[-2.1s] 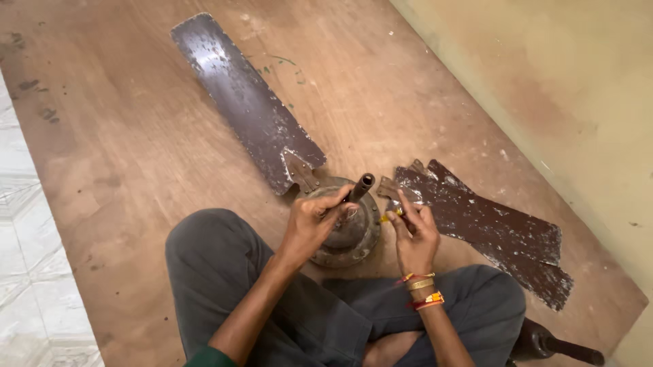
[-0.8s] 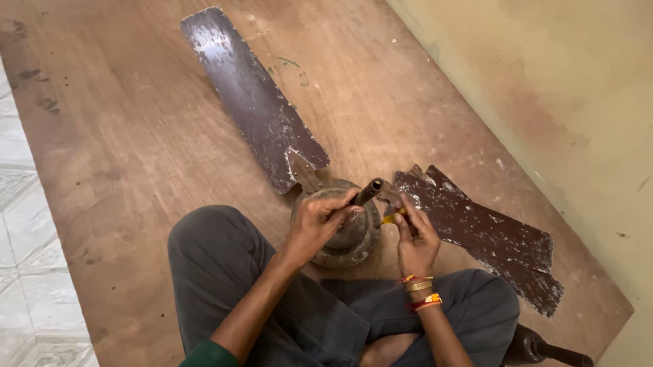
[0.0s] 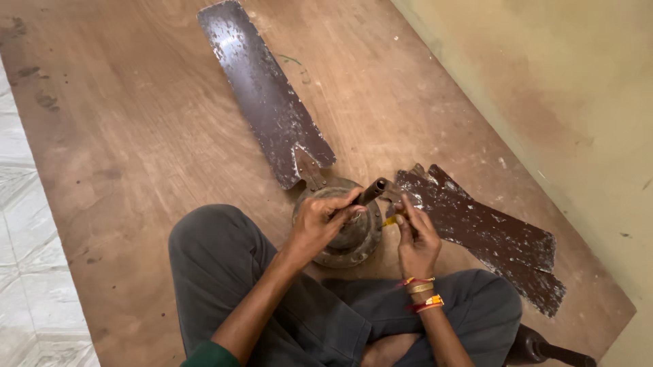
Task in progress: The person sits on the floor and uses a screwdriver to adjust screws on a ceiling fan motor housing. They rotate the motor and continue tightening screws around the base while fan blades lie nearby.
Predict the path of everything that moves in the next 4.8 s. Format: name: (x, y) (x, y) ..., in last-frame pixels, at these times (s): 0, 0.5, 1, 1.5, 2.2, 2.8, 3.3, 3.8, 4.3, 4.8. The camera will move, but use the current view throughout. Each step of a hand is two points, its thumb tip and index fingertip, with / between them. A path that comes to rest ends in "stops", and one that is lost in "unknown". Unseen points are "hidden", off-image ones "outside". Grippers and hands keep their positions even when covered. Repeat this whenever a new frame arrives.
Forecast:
yellow screwdriver: (392, 220) (397, 210) (393, 210) (387, 209) (394, 212) (387, 206) (385, 203) (389, 201) stops
right hand: (398, 219)/(405, 196) (404, 205)/(411, 192) (401, 205)/(407, 193) (392, 204)/(397, 191) (397, 210)/(404, 186) (393, 203)/(397, 183) (387, 204)/(390, 185) (383, 203)/(387, 186) (388, 201)/(391, 184) (397, 202)/(399, 179)

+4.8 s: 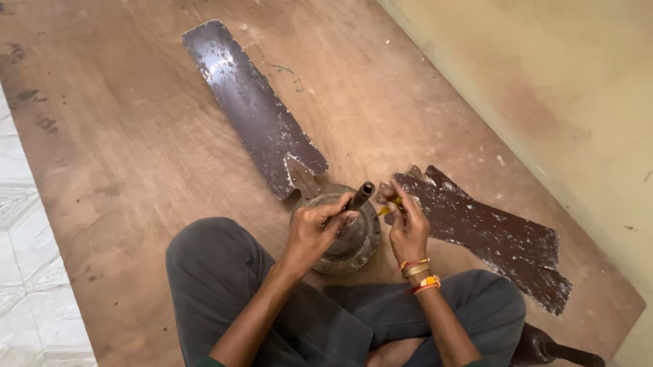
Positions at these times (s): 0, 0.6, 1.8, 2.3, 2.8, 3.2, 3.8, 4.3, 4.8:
yellow screwdriver: (388, 208) hidden (431, 257) stops
right hand: (392, 206)/(393, 183) (407, 251)/(400, 241) (380, 234)/(376, 225) (381, 233)/(384, 221) (380, 231)/(387, 222) (378, 232)/(385, 222) (378, 231)/(386, 223) (376, 235)/(380, 220) (384, 238)/(372, 223)

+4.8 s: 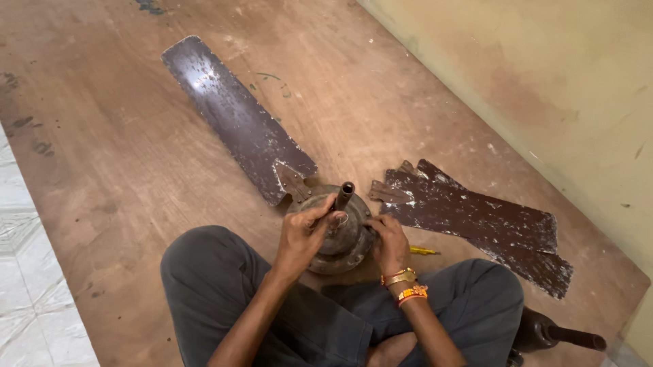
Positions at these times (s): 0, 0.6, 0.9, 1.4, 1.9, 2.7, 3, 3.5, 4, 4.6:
small metal screw: hidden hidden (370, 223) (371, 222) (390, 234) hidden hidden hidden hidden hidden
right hand: (378, 235)/(364, 221) (377, 232)/(368, 221) (375, 227)/(368, 222) (371, 226)/(372, 220) (390, 236)/(389, 229) (366, 215)/(366, 209) (366, 212)/(374, 209) (362, 214)/(372, 214) (365, 215)/(372, 213) (370, 218)/(365, 211)

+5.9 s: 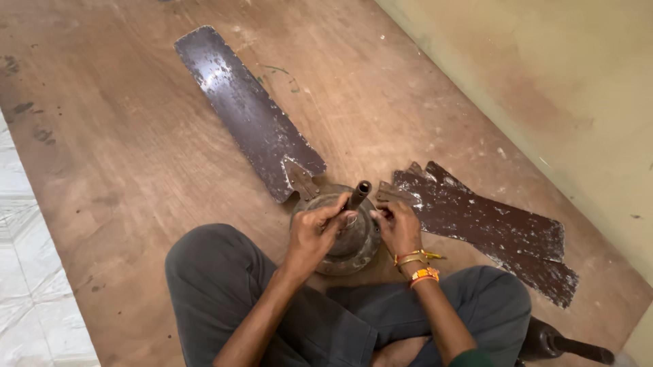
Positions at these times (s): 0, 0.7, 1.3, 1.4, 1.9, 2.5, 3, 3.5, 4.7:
brown fan blade with chipped paint: (476, 216) (476, 216) (476, 216) (478, 219) (477, 222) (476, 222) (469, 215) (459, 220) (458, 216)
left hand: (350, 215)/(347, 196) (344, 212)/(345, 194) (338, 216)/(335, 195) (336, 216)/(335, 202) (334, 221)/(335, 203) (337, 223)/(333, 197) (341, 231)/(340, 206) (344, 233)/(348, 211) (341, 211)/(337, 186)
right hand: (374, 214)/(380, 207) (404, 238)/(404, 231) (430, 224)/(448, 229) (440, 224)/(442, 232) (440, 224)/(435, 234) (453, 225)/(455, 219) (449, 223)/(455, 222) (439, 232)/(446, 221) (412, 268)/(416, 250)

